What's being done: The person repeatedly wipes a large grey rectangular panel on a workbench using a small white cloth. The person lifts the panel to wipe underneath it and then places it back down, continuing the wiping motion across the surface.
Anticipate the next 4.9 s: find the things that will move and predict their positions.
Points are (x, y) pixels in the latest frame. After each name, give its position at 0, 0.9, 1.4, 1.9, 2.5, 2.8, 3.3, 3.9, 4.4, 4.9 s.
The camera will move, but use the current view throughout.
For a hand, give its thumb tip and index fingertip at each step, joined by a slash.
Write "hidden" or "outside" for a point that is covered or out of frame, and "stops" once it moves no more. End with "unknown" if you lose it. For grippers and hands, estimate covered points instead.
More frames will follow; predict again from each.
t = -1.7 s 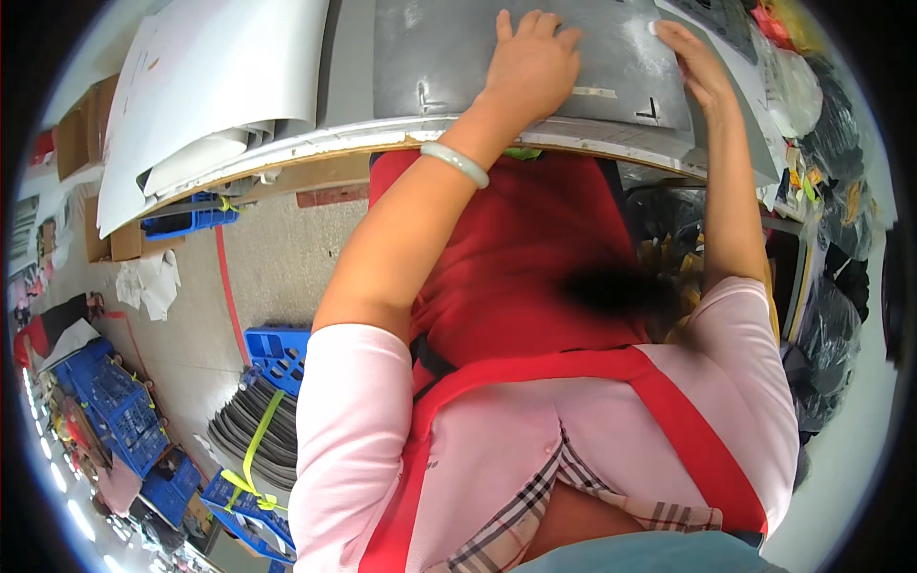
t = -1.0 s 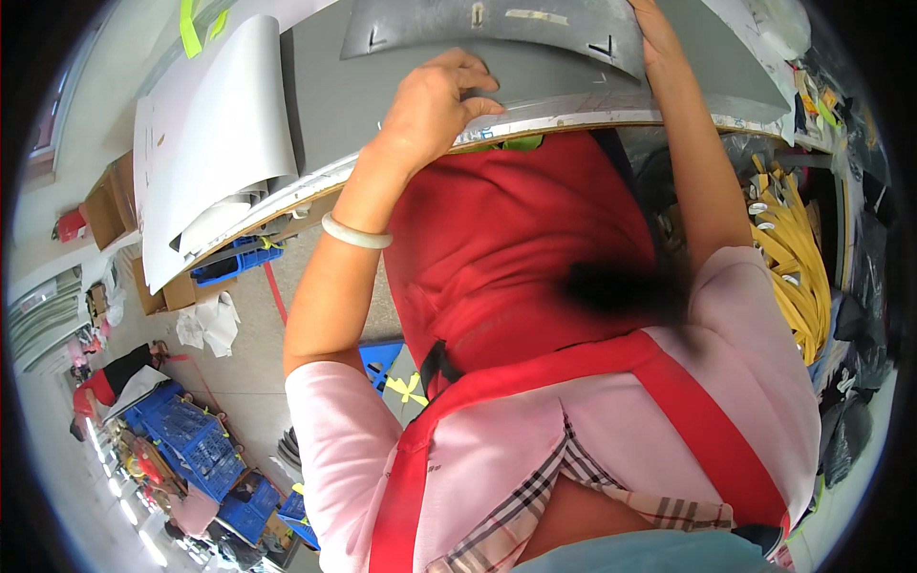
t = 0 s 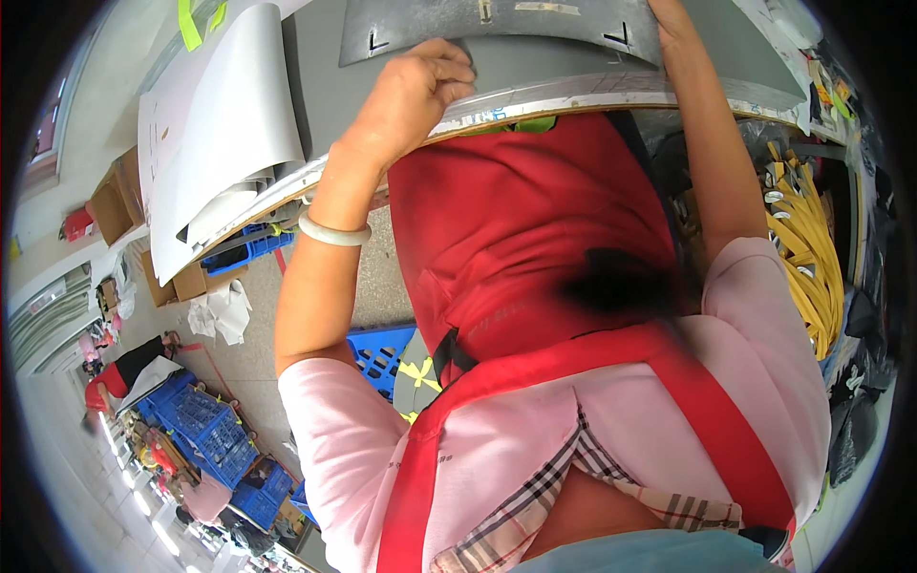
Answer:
grey template panel with corner slots: (499, 14) outside outside outside (532, 1) (510, 14) (479, 24) (483, 38) stops
grey sheet with white backing: (516, 64) (474, 43) (379, 118) (283, 67) (203, 135) (222, 120) stops
left hand: (466, 86)/(469, 73) (587, 67)/(610, 47) (610, 12)/(608, 3) (144, 96)/(143, 96) (173, 244)/(179, 253) (210, 131)/(204, 125) (415, 115)/(402, 93) (413, 114)/(410, 100) (410, 117)/(406, 105) (463, 84)/(454, 73)
right hand: outside outside outside (705, 6)/outside outside outside outside outside outside outside

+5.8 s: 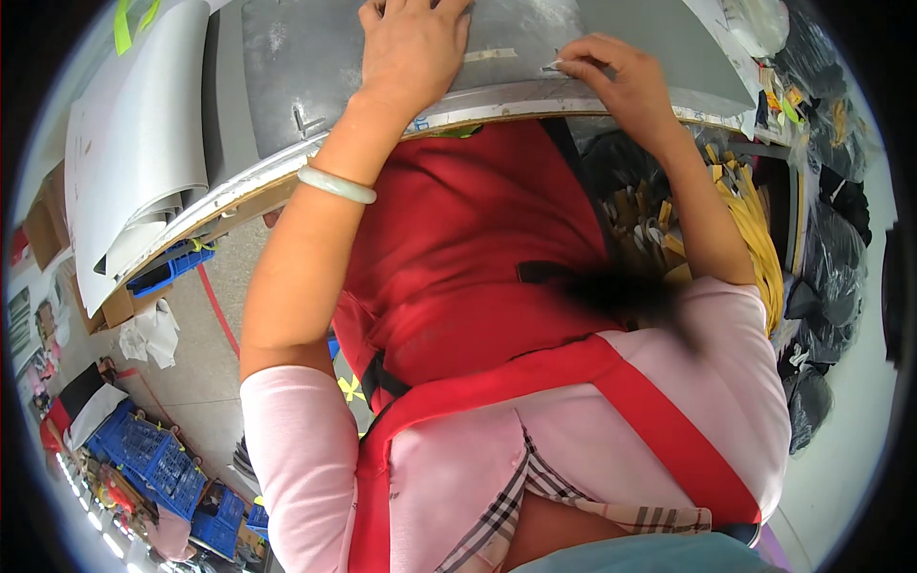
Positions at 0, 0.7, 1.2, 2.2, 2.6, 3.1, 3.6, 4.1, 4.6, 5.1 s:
small white chalk piece: (555, 64) (563, 60) outside outside outside outside (318, 22) (330, 113) (315, 116) outside
left hand: (467, 16)/(465, 4) (465, 16)/(463, 3) (463, 25)/outside (467, 24)/outside (484, 26)/outside (487, 21)/outside (491, 24)/outside (486, 24)/outside (480, 17)/outside (480, 15)/outside
right hand: (562, 63)/(562, 54) (566, 57)/(570, 58) outside outside outside outside (312, 16)/(320, 18) (330, 70)/(337, 58) (327, 101)/(333, 76) outside

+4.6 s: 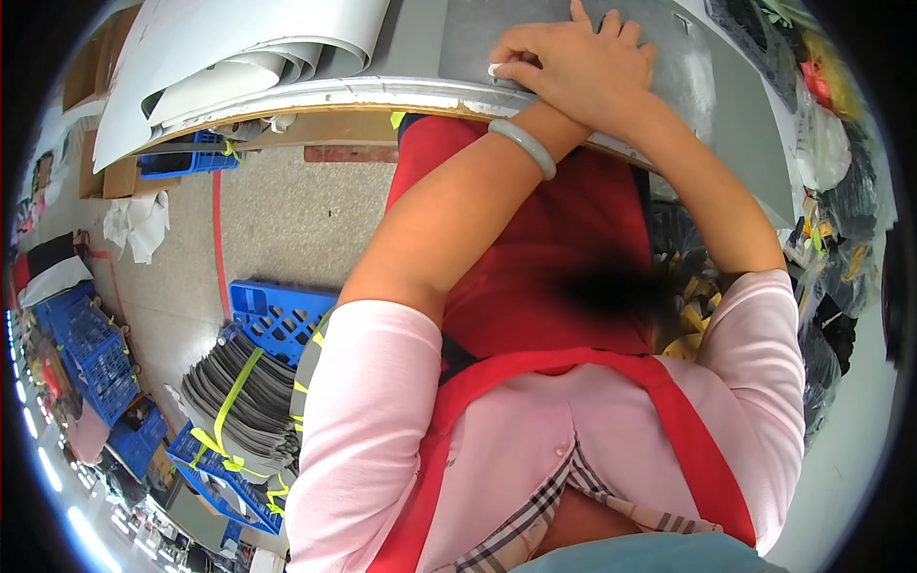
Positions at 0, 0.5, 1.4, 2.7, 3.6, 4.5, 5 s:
grey template panel with corner slots: (576, 32) (576, 32) (681, 62) (660, 30) (593, 42) (592, 46) (589, 49)
small white chalk piece: (494, 70) (697, 51) hidden (757, 124) (711, 64) hidden hidden
grey sheet with white backing: (418, 37) (418, 37) (592, 62) outside outside stops
left hand: (646, 70)/(639, 49) (646, 68)/(639, 50) (584, 102)/(588, 84) unknown
right hand: (517, 64)/(529, 48) (691, 47)/(691, 47) (724, 53)/(713, 37) (756, 123)/(743, 107) (717, 70)/(708, 62) (695, 55)/(693, 55) (694, 55)/(692, 56)

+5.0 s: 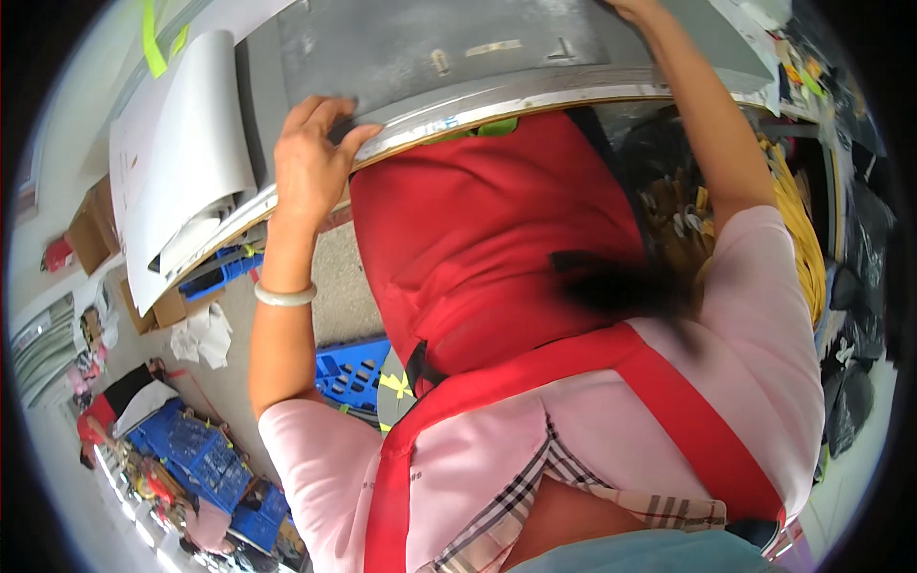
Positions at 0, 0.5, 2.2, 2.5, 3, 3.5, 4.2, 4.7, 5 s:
small white chalk piece: hidden hidden outside (555, 15) (564, 56) (572, 35) outside outside outside
left hand: (373, 128)/(348, 108) (374, 130)/(356, 116) (490, 32)/(481, 26) (472, 27)/(465, 7) (469, 26)/(464, 5) (470, 26)/(462, 5) (475, 31)/(467, 5) (478, 29)/(469, 3) (483, 28)/(472, 6)
right hand: outside outside outside (562, 16)/(562, 18) (575, 53)/(578, 48) (574, 33)/(580, 33) outside outside outside

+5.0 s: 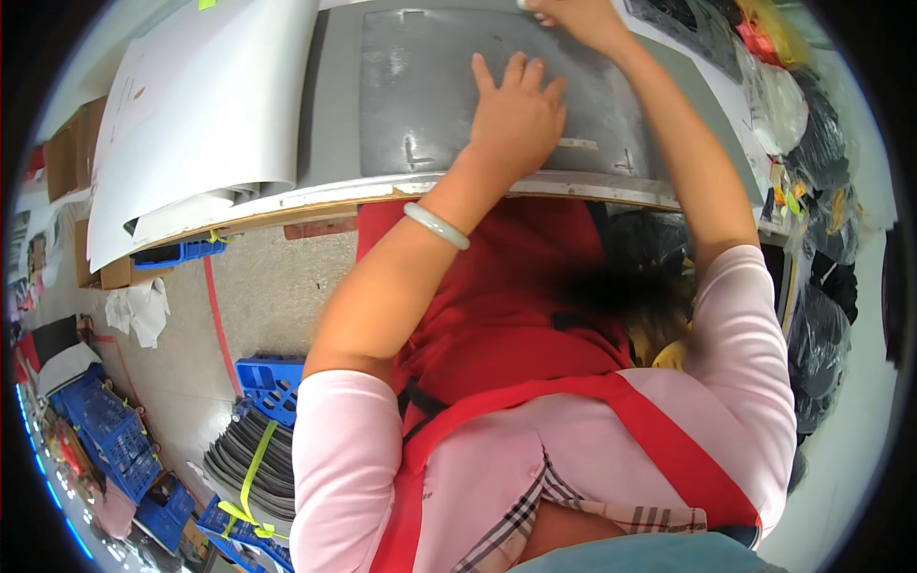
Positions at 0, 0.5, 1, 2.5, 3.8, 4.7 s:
grey template panel with corner slots: (499, 89) (499, 89) (499, 89) (499, 89) (507, 71) (516, 70)
small white chalk piece: (523, 4) (410, 10) (420, 16) (440, 110) hidden (673, 89)
grey sheet with white backing: (338, 97) (338, 97) (338, 97) (338, 97) (519, 130) (371, 163)
left hand: (558, 107)/(555, 81) (569, 107)/(558, 73) (571, 107)/(561, 71) (560, 92)/(555, 66) (491, 155)/(493, 139) (612, 121)/(606, 111)
right hand: (524, 3)/(527, 5) (411, 5)/(417, 3) (416, 10)/(422, 13) (442, 114)/(446, 106) (625, 51)/(617, 45) (679, 95)/(671, 87)

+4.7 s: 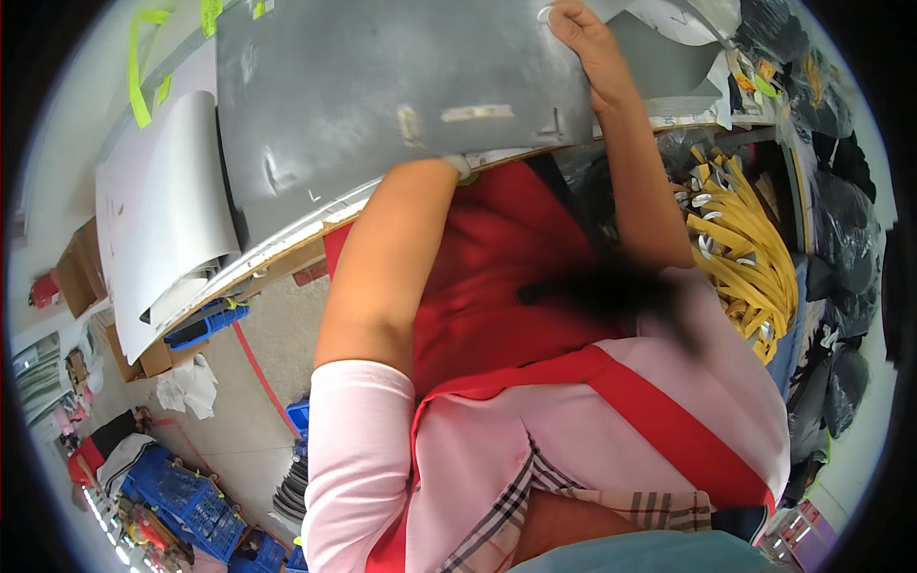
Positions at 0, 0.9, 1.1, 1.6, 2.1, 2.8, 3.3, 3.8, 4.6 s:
grey template panel with corner slots: (401, 72) (466, 44) (454, 70) (415, 90) (401, 96) (396, 112) stops
small white chalk piece: (546, 14) (606, 40) (587, 41) (527, 20) hidden hidden hidden hidden hidden
grey sheet with white backing: (308, 208) (276, 69) (171, 182) (153, 216) (168, 207) stops
left hand: (508, 75)/(500, 69) (162, 71)/(172, 82) (81, 271)/(89, 273) (125, 355)/(126, 375) (332, 195)/(316, 176) (329, 204)/(313, 198) (324, 204)/(310, 196) (326, 205)/(310, 196) (433, 92)/(424, 87)
right hand: (554, 17)/(545, 14) (589, 43)/(579, 38) (585, 46)/(574, 43) (528, 26)/(520, 23) (500, 17)/(510, 23) (495, 21)/(501, 26) (490, 23)/(499, 27) (488, 23)/(498, 25) (506, 34)/(509, 34)

